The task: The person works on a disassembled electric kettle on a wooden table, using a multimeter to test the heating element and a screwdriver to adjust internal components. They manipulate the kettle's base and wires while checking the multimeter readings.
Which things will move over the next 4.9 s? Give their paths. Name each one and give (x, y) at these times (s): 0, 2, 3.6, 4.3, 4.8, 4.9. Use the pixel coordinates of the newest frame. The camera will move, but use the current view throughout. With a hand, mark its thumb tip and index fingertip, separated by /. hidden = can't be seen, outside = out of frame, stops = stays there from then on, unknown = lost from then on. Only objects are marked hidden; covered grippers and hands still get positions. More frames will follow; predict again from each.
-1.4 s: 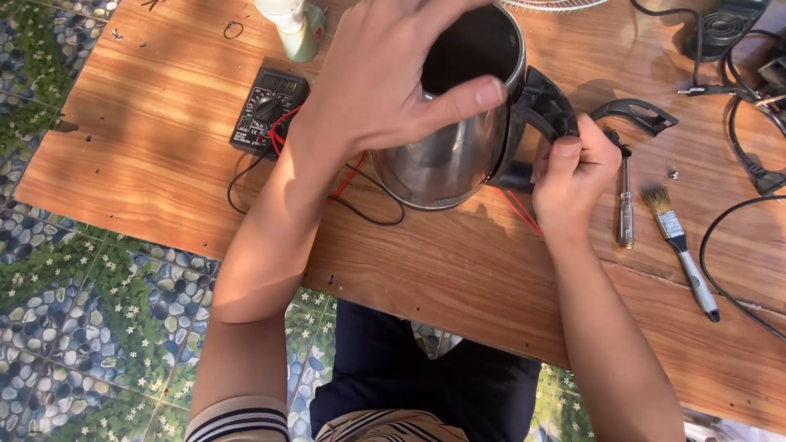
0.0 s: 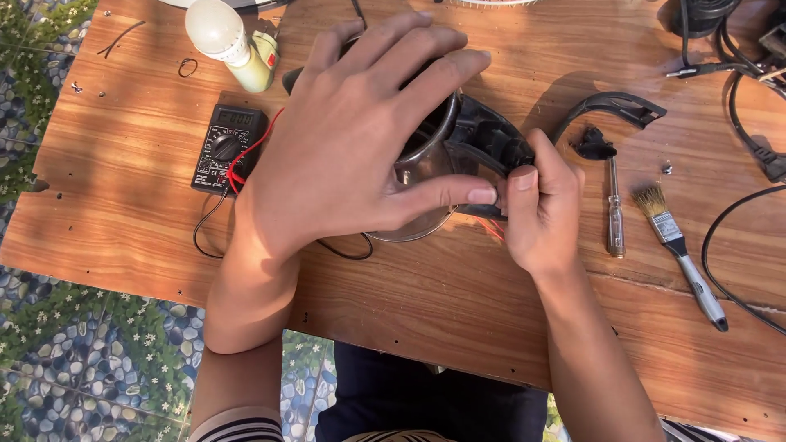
stainless steel kettle body: (405, 166) hidden hidden (424, 187) stops
black plastic kettle handle: (491, 145) (502, 184) (501, 178) (608, 154) (622, 144) (618, 143)
right hand: (520, 170)/(524, 190) (513, 215)/(525, 185) (521, 226)/(530, 205) (640, 253)/(624, 208) (639, 166)/(560, 147) (627, 159)/(560, 149)

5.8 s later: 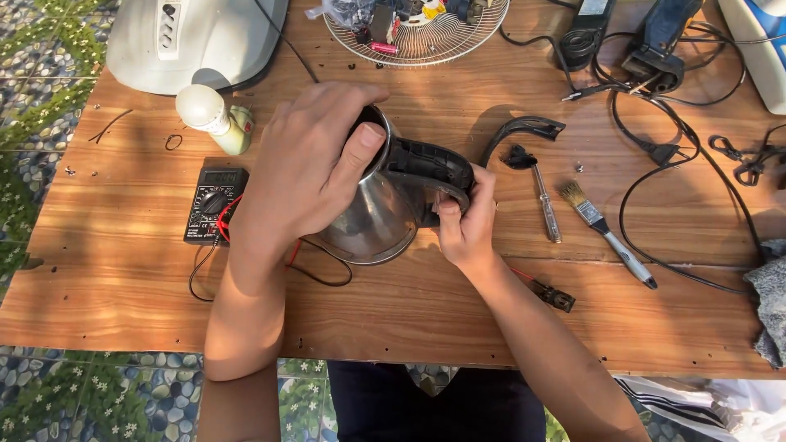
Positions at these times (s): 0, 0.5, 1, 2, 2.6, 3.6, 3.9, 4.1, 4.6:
left hand: (379, 127)/(384, 103) (390, 136)/(386, 109) (392, 136)/(387, 109) (391, 134)/(389, 110) (391, 133)/(388, 110) (413, 183)/(415, 129) (409, 182)/(403, 129) stops
right hand: (446, 206)/(457, 171) (465, 206)/(448, 177) (466, 206)/(448, 179) (470, 207)/(449, 181) (480, 203)/(458, 179) (462, 207)/(449, 176) (462, 205)/(449, 177) (462, 198)/(449, 177) (460, 198)/(448, 175)

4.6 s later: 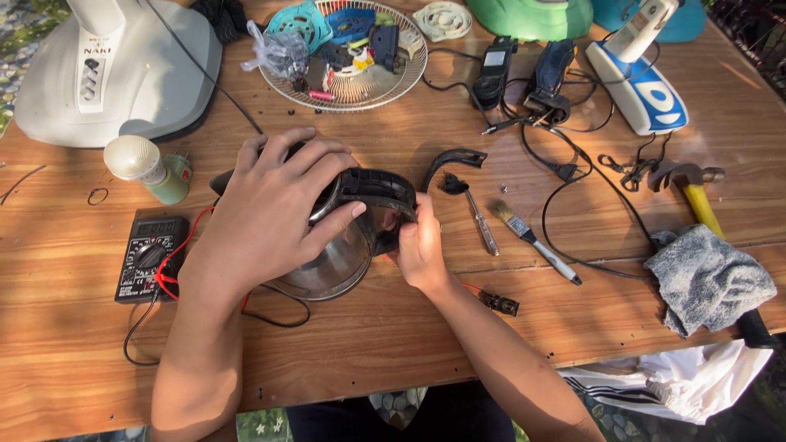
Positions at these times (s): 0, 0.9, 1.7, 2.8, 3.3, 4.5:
stainless steel kettle body: (317, 239) (326, 233) (329, 233) (327, 232) (326, 232) (286, 245)

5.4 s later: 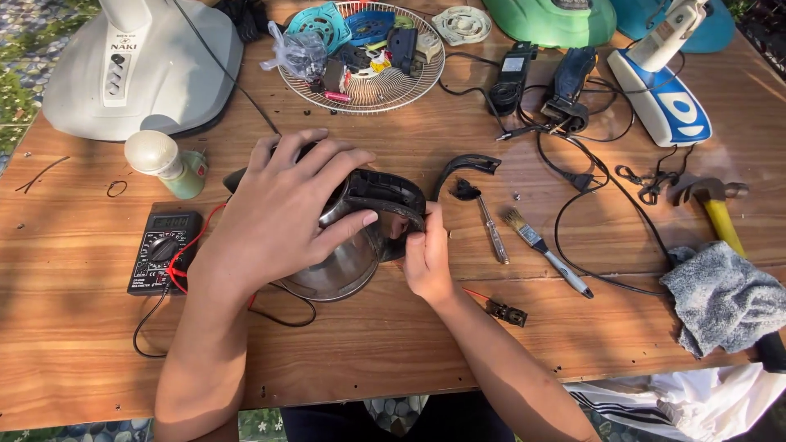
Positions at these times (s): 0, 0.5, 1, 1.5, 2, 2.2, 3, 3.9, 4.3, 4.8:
stainless steel kettle body: (325, 239) (312, 239) (308, 235) (307, 236) (319, 235) (322, 234) (320, 230) (354, 226) (360, 229) (351, 232)
right hand: (416, 235)/(406, 220) (412, 239)/(410, 225) (420, 244)/(412, 222) (413, 242)/(413, 222) (420, 229)/(402, 222) (421, 231)/(403, 222) (414, 235)/(407, 217) (401, 231)/(400, 207) (402, 237)/(413, 230) (408, 227)/(412, 204)

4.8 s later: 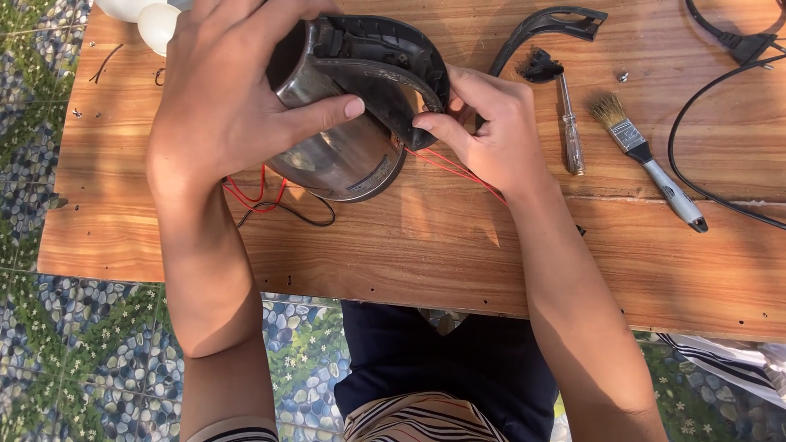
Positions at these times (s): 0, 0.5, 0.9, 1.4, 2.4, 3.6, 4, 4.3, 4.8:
stainless steel kettle body: (325, 120) (314, 120) (290, 121) (246, 79) (264, 8) outside (288, 28) (288, 25) (290, 15)
black plastic kettle handle: (387, 71) (381, 68) (385, 74) (375, 92) (379, 98) (386, 123) (388, 123) (387, 121) (376, 113)
left hand: (361, 103)/(327, 18) (362, 94)/(334, 9) (352, 114)/outside (334, 96)/(319, 36) (330, 57)/(337, 7) (321, 50)/(341, 16) (336, 95)/(346, 23) (336, 83)/(350, 19) (322, 71)/(337, 23)
right hand: (414, 116)/(426, 82) (404, 125)/(412, 103) (415, 129)/(417, 117) (404, 145)/(422, 126) (410, 141)/(421, 125) (415, 170)/(434, 157) (420, 144)/(431, 134) (422, 139)/(429, 139) (413, 168)/(423, 131)

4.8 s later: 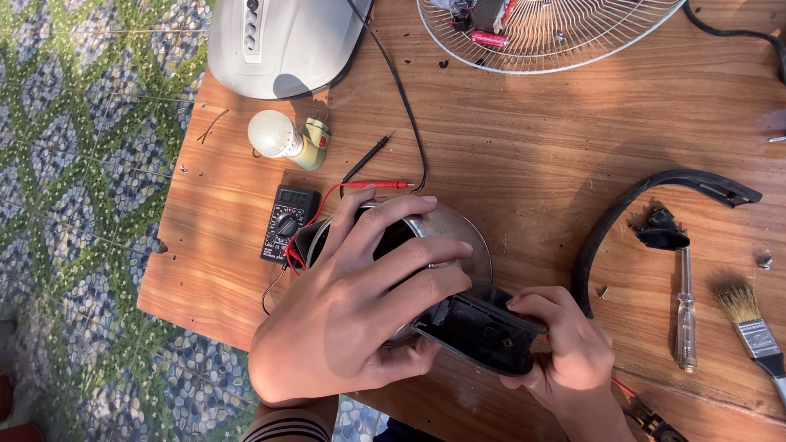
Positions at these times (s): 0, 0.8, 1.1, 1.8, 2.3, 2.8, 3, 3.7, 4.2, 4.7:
stainless steel kettle body: (411, 258) (384, 298) (387, 327) (381, 329) (412, 344) (414, 336) (413, 340) (417, 340) (397, 335) (370, 307)
black plastic kettle handle: (479, 331) (483, 322) (491, 296) (488, 286) (480, 304) (483, 324) (485, 329) (487, 330) (486, 334) (467, 335)
small metal screw: (602, 292) (602, 292) (602, 292) (602, 292) (602, 292) (602, 292) (602, 292) (600, 300) (610, 334) (474, 307)
left hand: (437, 328)/(461, 285) (450, 352)/(466, 301) (451, 334)/(457, 292) (447, 327)/(452, 278) (448, 345)/(463, 295) (449, 339)/(462, 287) (450, 342)/(461, 293) (456, 342)/(468, 296) (455, 345)/(460, 299) (449, 343)/(447, 297)
right hand: (508, 379)/(519, 306) (508, 369)/(518, 299) (511, 331)/(527, 300) (504, 319)/(515, 286) (500, 342)/(532, 325) outside (782, 286)/(781, 273) (612, 309)/(613, 305) (619, 364)/(617, 364) (488, 324)/(466, 323)

